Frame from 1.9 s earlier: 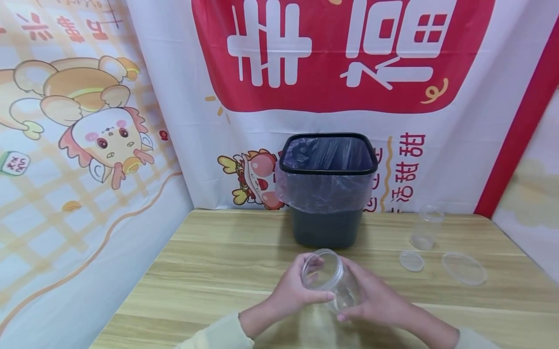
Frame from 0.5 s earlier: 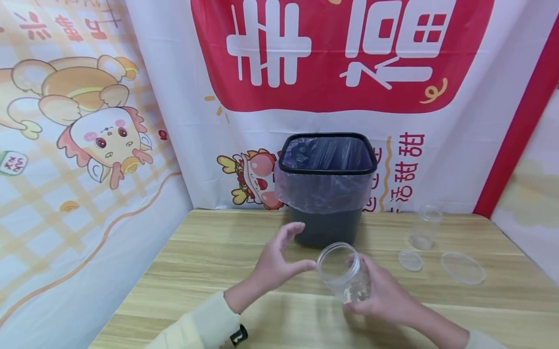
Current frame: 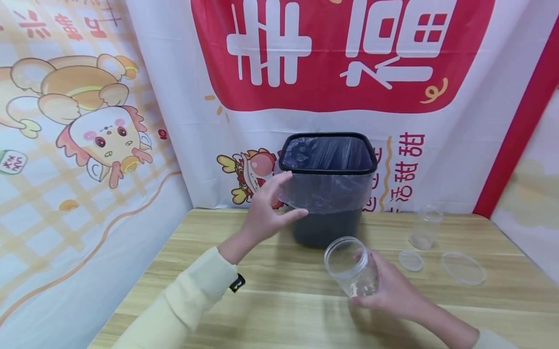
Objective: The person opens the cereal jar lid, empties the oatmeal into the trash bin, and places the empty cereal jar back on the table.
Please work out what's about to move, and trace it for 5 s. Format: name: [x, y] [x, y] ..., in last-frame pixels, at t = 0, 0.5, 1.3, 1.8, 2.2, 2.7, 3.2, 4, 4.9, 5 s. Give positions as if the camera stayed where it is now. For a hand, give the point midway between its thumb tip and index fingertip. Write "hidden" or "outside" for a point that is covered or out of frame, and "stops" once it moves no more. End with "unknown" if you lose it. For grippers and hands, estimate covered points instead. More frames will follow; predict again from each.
clear plastic cereal jar: [353, 269] [359, 264] [378, 238] [392, 197] [391, 159] [378, 129] [367, 121] [359, 129] [345, 143] [344, 141]
left hand: [296, 194] [302, 170] [299, 165] [299, 166] unknown
right hand: [349, 278] [355, 273] [372, 247] [386, 201] [388, 168] [375, 138] [369, 128] [365, 129] [346, 132] [343, 133]

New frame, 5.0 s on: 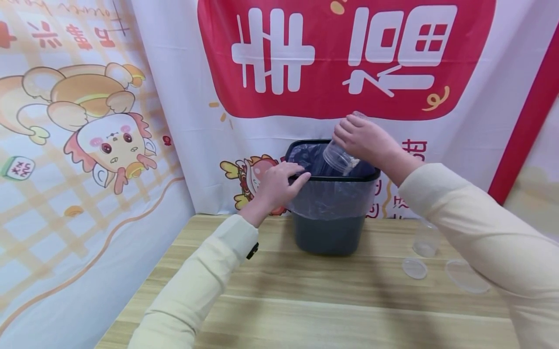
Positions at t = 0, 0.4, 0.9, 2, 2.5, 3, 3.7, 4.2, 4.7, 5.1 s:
clear plastic cereal jar: [347, 147] [342, 148] [343, 125] [346, 142] [348, 129] [346, 148] [363, 135] [383, 134] [401, 153] [410, 184]
right hand: [346, 139] [339, 143] [337, 130] [345, 139] [343, 131] [343, 145] [369, 134] [385, 139] [397, 164] [400, 188]

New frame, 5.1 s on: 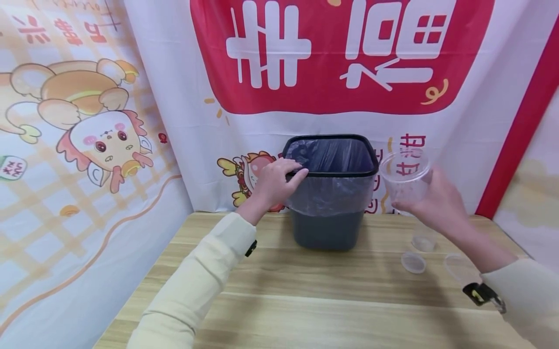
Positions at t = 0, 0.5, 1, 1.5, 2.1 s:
clear plastic cereal jar: [408, 179] [404, 217] [391, 243] [385, 248] hidden
right hand: [398, 183] [393, 217] [382, 240] [377, 248] unknown

